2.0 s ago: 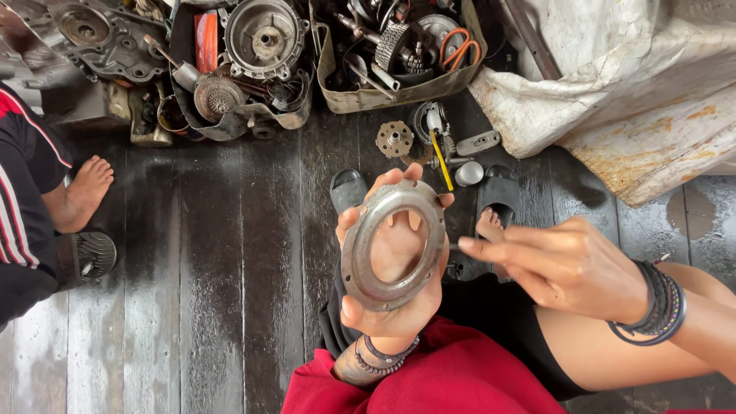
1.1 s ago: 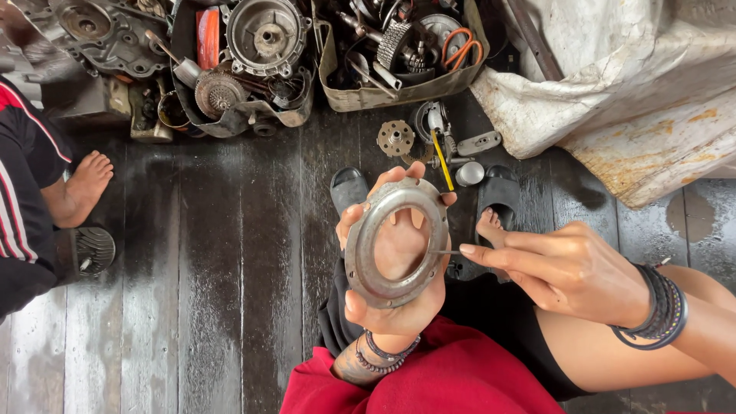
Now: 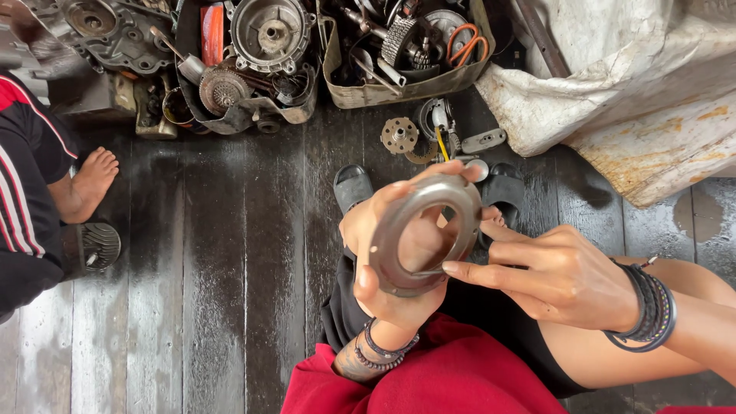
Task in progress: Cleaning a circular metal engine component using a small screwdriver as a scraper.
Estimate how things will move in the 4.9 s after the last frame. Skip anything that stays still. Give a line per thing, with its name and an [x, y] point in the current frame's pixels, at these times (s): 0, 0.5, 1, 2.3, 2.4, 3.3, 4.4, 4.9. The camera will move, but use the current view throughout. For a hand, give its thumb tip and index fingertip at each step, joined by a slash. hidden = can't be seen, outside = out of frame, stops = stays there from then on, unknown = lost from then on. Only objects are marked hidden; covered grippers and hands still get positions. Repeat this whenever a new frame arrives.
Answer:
circular metal ring plate: [425, 235] [443, 241] [444, 244] [420, 232] [414, 230] [443, 231] [470, 238] [469, 243]
small thin metal screwdriver: [438, 271] [448, 251] [449, 250] [482, 211] [472, 237] [456, 277] [470, 278] [464, 281]
left hand: [369, 266]/[408, 196] [391, 276]/[441, 198] [394, 280]/[435, 205] [357, 258]/[393, 182] [359, 255]/[391, 180] [394, 235]/[456, 172] [442, 255]/[495, 188] [435, 261]/[492, 196]
right hand: [495, 270]/[452, 260] [502, 262]/[469, 249] [502, 260]/[470, 249] [532, 220]/[503, 214] [521, 245]/[502, 241] [511, 275]/[475, 266] [540, 281]/[491, 272] [538, 276]/[487, 275]

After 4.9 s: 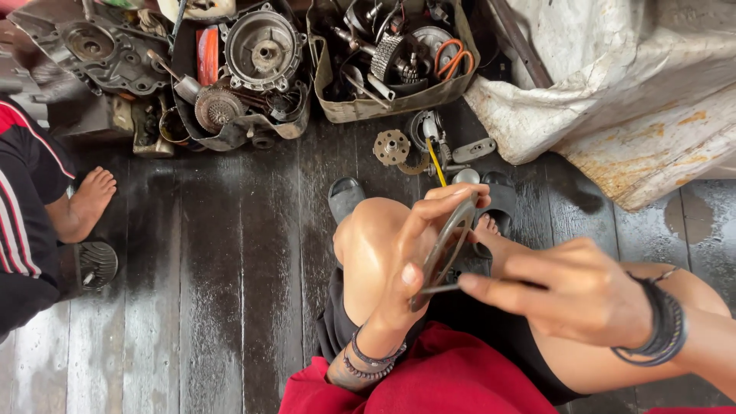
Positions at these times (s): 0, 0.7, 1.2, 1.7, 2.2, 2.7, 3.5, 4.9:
small thin metal screwdriver: [450, 287] [458, 274] [456, 265] [451, 263] [456, 278] [453, 292] [472, 269] [463, 291]
left hand: [413, 267]/[468, 204] [421, 252]/[477, 192] [419, 267]/[475, 203] [411, 256]/[462, 198] [418, 259]/[472, 211] [421, 262]/[480, 200] [425, 265]/[477, 196] [419, 269]/[474, 202]
right hand: [520, 281]/[471, 281] [520, 275]/[479, 266] [514, 271]/[474, 257] [496, 262]/[456, 247] [492, 263]/[453, 254] [493, 266]/[453, 261] [513, 248]/[473, 242] [500, 262]/[464, 256]

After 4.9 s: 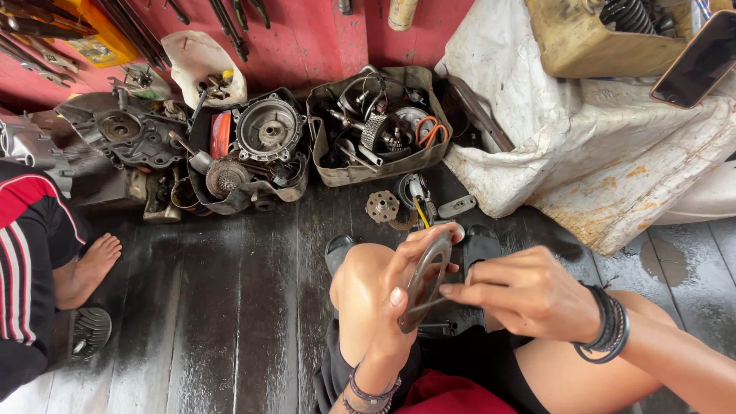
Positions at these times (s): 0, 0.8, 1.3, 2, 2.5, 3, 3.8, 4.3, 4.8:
circular metal ring plate: [425, 281] [427, 285] [405, 283] [322, 284] [300, 310] [295, 295] [325, 237] [383, 274] [358, 260]
small thin metal screwdriver: [435, 302] [439, 284] [440, 283] [496, 194] [399, 198] [387, 198] stops
yellow-handled wire brush: [421, 212] [421, 212] [421, 212] [421, 212] [421, 212] [421, 212] [419, 201] [409, 191] [424, 163]
left hand: [400, 290]/[443, 238] [409, 298]/[445, 241] [373, 300]/[414, 237] [259, 311]/[303, 230] [253, 322]/[293, 264] [259, 295]/[270, 261] [278, 194]/[295, 210] [353, 238]/[333, 247] [301, 277]/[367, 218]
right hand: [474, 292]/[443, 288] [491, 269]/[465, 271] [491, 267]/[476, 264] [505, 200]/[501, 194] [408, 202]/[405, 202] [398, 200]/[395, 205] [429, 225]/[432, 223] [428, 215]/[426, 213] [454, 175]/[442, 163]

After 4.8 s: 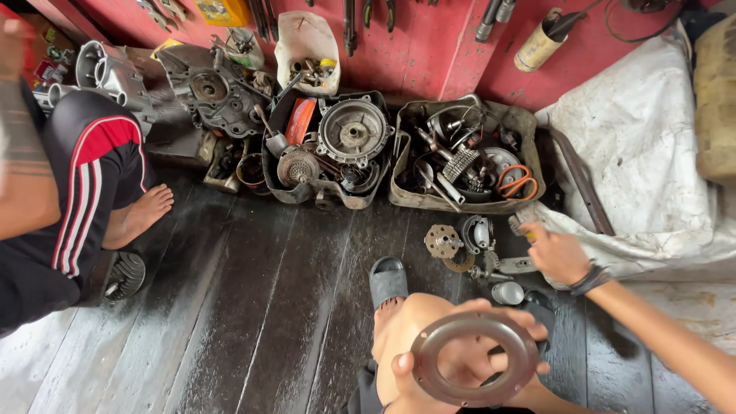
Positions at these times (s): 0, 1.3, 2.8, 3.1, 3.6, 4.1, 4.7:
circular metal ring plate: [474, 358] [481, 405] outside outside [494, 412] [489, 413] outside
yellow-handled wire brush: [535, 239] outside outside outside outside outside outside
left hand: [403, 355]/[487, 305] outside/[481, 316] outside/[500, 344] outside/[503, 346] outside/[500, 343] outside/[493, 352] outside/[490, 356]
right hand: [535, 242]/[525, 225] [485, 386]/[504, 336] [500, 410]/[519, 358] outside/[524, 363] [510, 390]/[527, 348] [510, 400]/[523, 351] [510, 389]/[521, 345]

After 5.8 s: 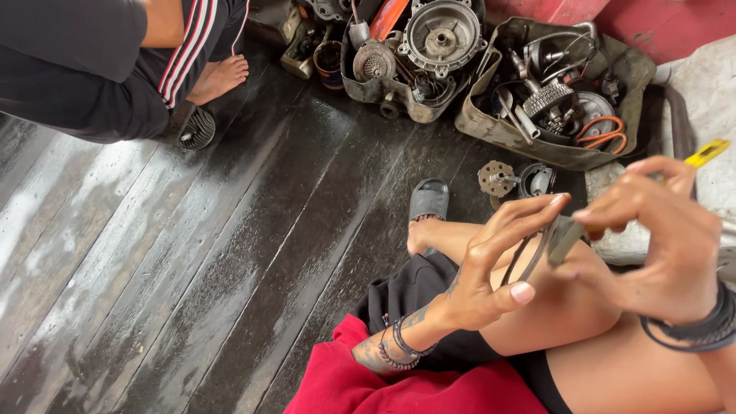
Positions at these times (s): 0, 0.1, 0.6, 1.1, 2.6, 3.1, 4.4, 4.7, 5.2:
circular metal ring plate: [529, 253] [529, 253] [538, 256] [539, 262] [537, 265] [540, 272] [532, 276] [533, 275] [525, 261]
yellow-handled wire brush: [637, 195] [627, 206] [655, 195] [657, 212] [659, 213] [664, 203] [657, 208] [655, 205] [639, 211]
left hand: [529, 288]/[557, 206] [530, 285]/[558, 206] [527, 297]/[564, 214] [539, 307]/[567, 220] [545, 309]/[567, 219] [534, 320]/[570, 225] [534, 321]/[566, 230] [539, 318]/[564, 227] [520, 298]/[554, 215]
right hand: [555, 265]/[585, 223] [549, 278]/[581, 236] [565, 264]/[596, 224] [560, 284]/[595, 241] [564, 287]/[599, 245] [567, 272]/[606, 234] [567, 283]/[599, 237] [562, 279]/[597, 238] [537, 280]/[579, 242]

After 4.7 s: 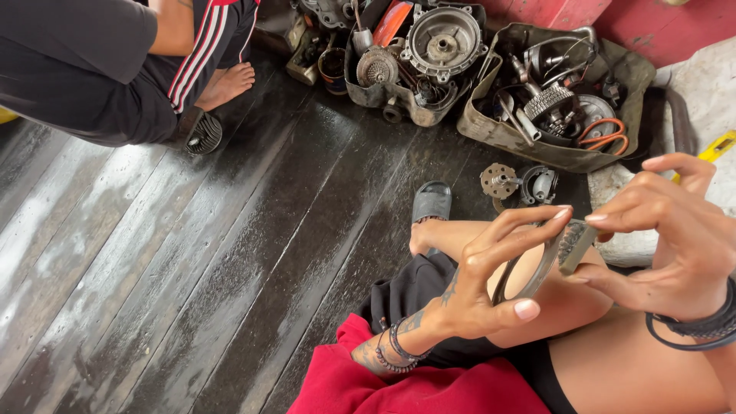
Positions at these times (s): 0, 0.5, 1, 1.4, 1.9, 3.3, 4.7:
circular metal ring plate: [529, 263] [522, 250] [517, 249] [517, 252] [513, 250] [536, 263] [520, 252]
yellow-handled wire brush: [649, 195] [632, 201] [638, 191] [639, 197] [623, 215] [663, 197] [628, 198]
left hand: [534, 304]/[559, 218] [516, 284]/[549, 206] [512, 281]/[545, 208] [514, 286]/[546, 209] [518, 276]/[546, 205] [526, 304]/[562, 212] [487, 279]/[540, 204]
right hand: [559, 270]/[593, 229] [534, 271]/[575, 233] [532, 271]/[574, 236] [539, 265]/[575, 225] [530, 287]/[567, 246] [545, 269]/[583, 235] [517, 271]/[557, 248]

